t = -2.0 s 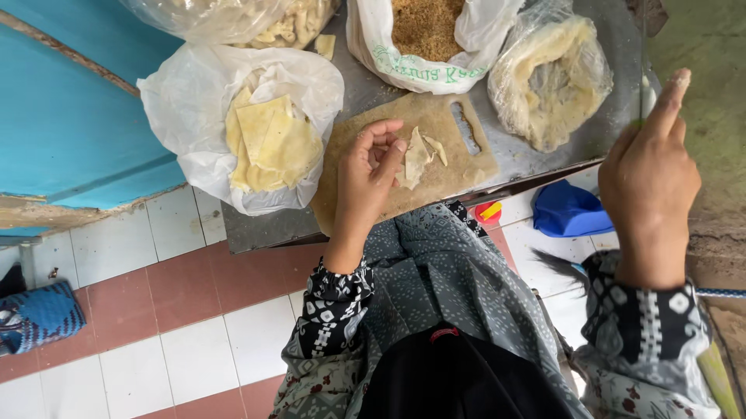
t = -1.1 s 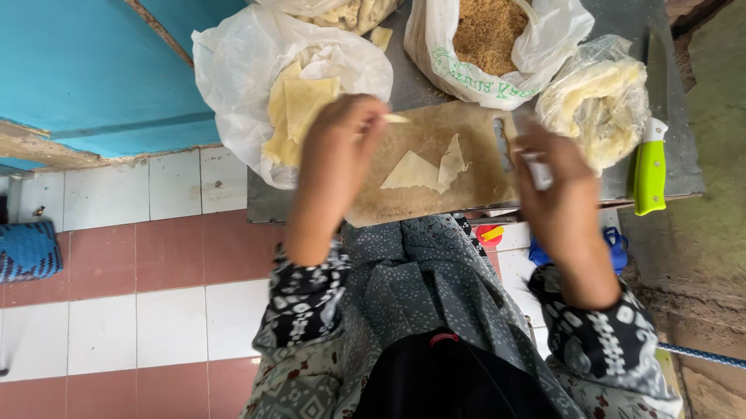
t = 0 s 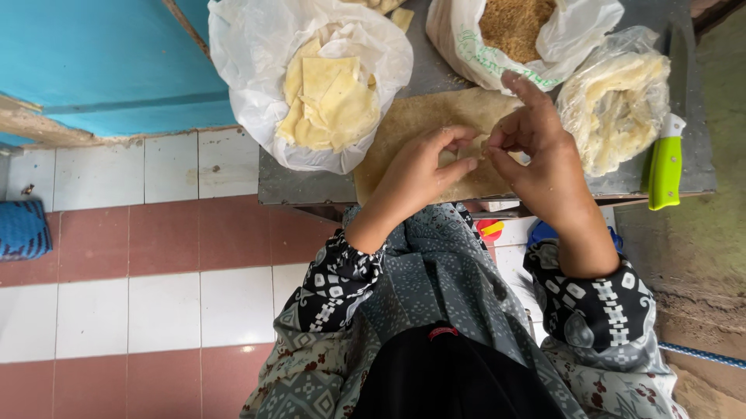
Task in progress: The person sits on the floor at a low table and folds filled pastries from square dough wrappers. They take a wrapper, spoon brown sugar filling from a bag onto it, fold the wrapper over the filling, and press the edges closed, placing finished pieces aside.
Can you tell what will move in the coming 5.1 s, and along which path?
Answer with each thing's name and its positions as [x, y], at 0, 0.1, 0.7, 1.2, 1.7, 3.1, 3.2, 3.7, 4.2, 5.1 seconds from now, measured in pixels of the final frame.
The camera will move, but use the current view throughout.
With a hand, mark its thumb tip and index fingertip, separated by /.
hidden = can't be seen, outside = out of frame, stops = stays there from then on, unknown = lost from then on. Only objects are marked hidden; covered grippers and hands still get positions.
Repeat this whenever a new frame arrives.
torn dough piece: [473, 149] [473, 150] [476, 154] [443, 188] [427, 189] [433, 171] [433, 171] hidden hidden hidden
triangular dough wrapper: [449, 158] [449, 158] [449, 158] [449, 158] [449, 158] [435, 160] [435, 162] [439, 162] [429, 166] [439, 159]
left hand: [473, 162]/[472, 133] [467, 158]/[469, 130] [474, 167]/[471, 159] [440, 183]/[442, 177] [421, 184]/[420, 168] [415, 164]/[392, 153] [415, 164]/[394, 155] [419, 161]/[408, 157] [415, 161]/[402, 151] [416, 162]/[412, 145]
right hand: [491, 153]/[512, 77] [495, 155]/[509, 79] [496, 150]/[525, 82] [489, 196]/[503, 117] [451, 193]/[473, 122] [614, 134]/[593, 114] [625, 150]/[592, 125] [642, 138]/[619, 136] [457, 177]/[424, 140] [579, 36]/[574, 19]

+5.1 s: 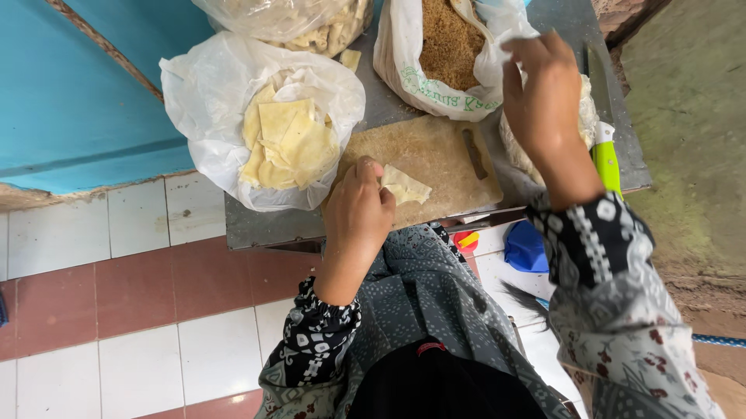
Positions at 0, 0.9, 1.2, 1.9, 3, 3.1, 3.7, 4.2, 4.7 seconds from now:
pale plastic spoon: hidden [450, 42] [450, 48] [448, 51] [429, 176] [430, 175] [426, 177] [422, 181] [474, 72]
left hand: [383, 189]/[376, 174] [378, 187]/[374, 185] [378, 189]/[373, 189] [380, 188]/[373, 189] [383, 186]/[379, 191] [383, 187]/[378, 191] [385, 190]/[379, 190] [383, 192]/[379, 189] [385, 188]/[383, 184]
right hand: [511, 64]/[504, 50] [474, 35]/[461, 27] [473, 24]/[464, 29] [469, 29]/[460, 33] [470, 165]/[463, 164] [471, 167]/[461, 165] [462, 182]/[452, 173] [456, 186]/[445, 177] [506, 69]/[498, 56]

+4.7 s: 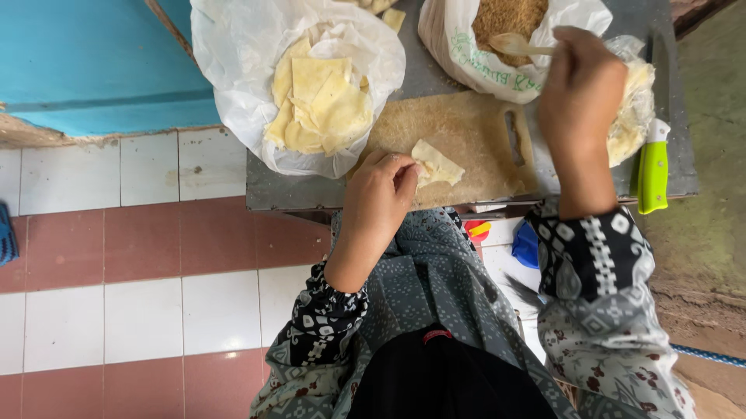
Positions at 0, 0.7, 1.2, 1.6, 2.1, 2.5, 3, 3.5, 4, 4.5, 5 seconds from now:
pale plastic spoon: [529, 49] [512, 37] stops
triangular dough wrapper: [435, 165] [431, 165] [425, 164] [425, 162] [424, 160] [427, 159] [422, 159] [425, 155] [424, 154] [419, 151] [427, 155]
left hand: [414, 166]/[412, 163] [417, 168]/[411, 166] [419, 169]/[410, 161] [418, 175]/[421, 163] [420, 187]/[418, 169] [424, 173]/[420, 167] [417, 179]/[421, 167] [418, 161]/[412, 157] stops
right hand: [565, 50]/[559, 34] [459, 167]/[467, 131] [442, 167]/[443, 134] [442, 176]/[440, 161] [439, 177]/[438, 164] [440, 174]/[441, 164] [438, 169]/[443, 161] [430, 176]/[431, 162] [435, 174]/[432, 158] [430, 172]/[426, 157] [431, 175]/[431, 153]

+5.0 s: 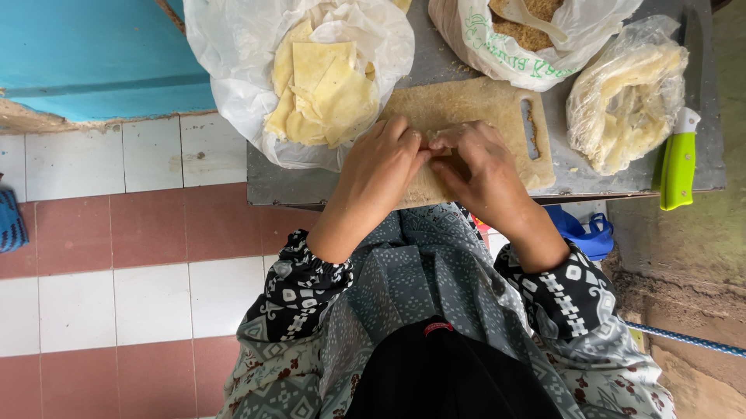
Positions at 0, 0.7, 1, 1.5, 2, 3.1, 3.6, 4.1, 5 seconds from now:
triangular dough wrapper: [435, 144] [432, 152] [436, 149] [425, 141] [428, 130] hidden hidden hidden hidden
left hand: [426, 155]/[415, 149] [425, 155]/[429, 114] [428, 156]/[433, 97] [378, 132]/[361, 85] [369, 131]/[352, 87] [366, 129]/[354, 128] [273, 149]/[270, 143] [318, 105]/[286, 69] [322, 102]/[285, 67]
right hand: [438, 165]/[439, 142] [438, 161]/[437, 123] [438, 161]/[444, 119] [440, 155]/[427, 109] [451, 138]/[443, 70] outside [339, 93]/[329, 86] [343, 64]/[340, 54] outside

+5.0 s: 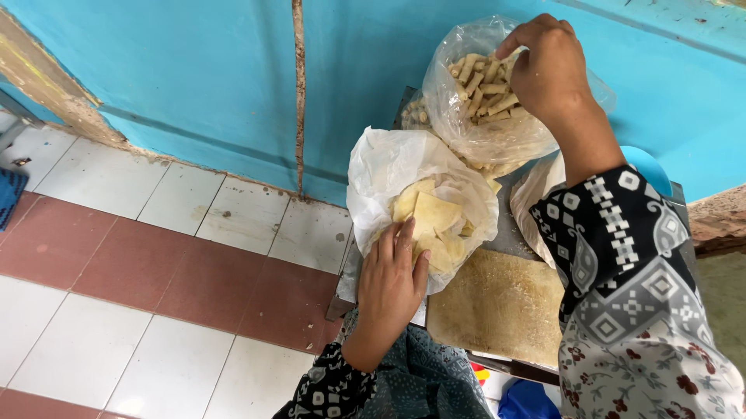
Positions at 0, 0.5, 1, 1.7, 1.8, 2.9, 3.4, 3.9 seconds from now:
perforated dough wrapper: hidden hidden [417, 235] [443, 283] [445, 287] [527, 320] [506, 348] [514, 344]
left hand: [426, 253]/[408, 218] [426, 255]/[408, 222] [399, 251]/[399, 237] [429, 282]/[432, 277] [432, 291]/[434, 287] [418, 255]/[410, 240] [500, 352]/[497, 327] [503, 366]/[502, 334]
right hand: [531, 56]/[503, 57] [496, 98]/[473, 100] [428, 229]/[406, 215] [463, 282]/[470, 264] [458, 312]/[465, 291] [558, 321]/[548, 302] [524, 353]/[521, 341] [518, 337]/[519, 327]

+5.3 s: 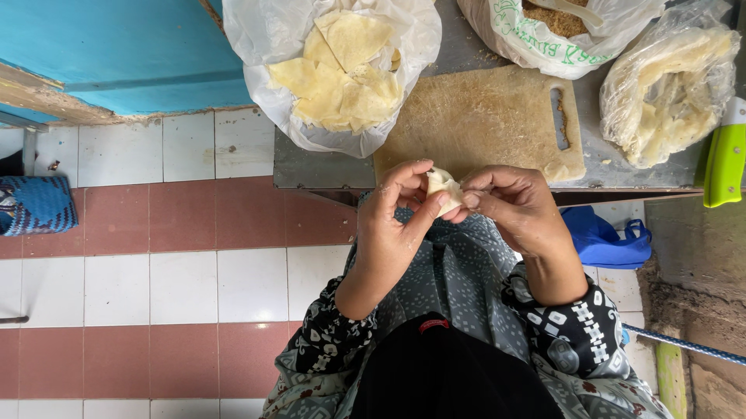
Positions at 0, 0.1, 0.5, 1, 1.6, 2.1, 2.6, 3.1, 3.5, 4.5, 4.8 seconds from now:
perforated dough wrapper: [444, 191] [444, 190] [446, 185] [466, 156] [492, 178] [471, 137] [466, 159] [474, 168] [482, 129] [472, 139] [460, 147]
fan-shaped dough wrapper: hidden hidden hidden [401, 155] [338, 95] [355, 96] stops
left hand: [444, 196]/[427, 163] [445, 198]/[428, 163] [444, 195]/[437, 186] [358, 167]/[368, 161] [410, 102]/[378, 44] [450, 153]/[447, 143] [436, 193]/[446, 175] [466, 139]/[459, 133] [462, 121]/[469, 81] [448, 142]/[443, 116] [428, 154]/[427, 126]
right hand: [467, 196]/[460, 195] [467, 197]/[462, 189] [464, 200]/[458, 195] [524, 165]/[509, 163] [512, 181]/[512, 148] [512, 145]/[499, 136] [573, 193]/[554, 173] [669, 126]/[647, 118] [698, 127]/[670, 129] [676, 186]/[650, 162] [667, 181]/[629, 164]

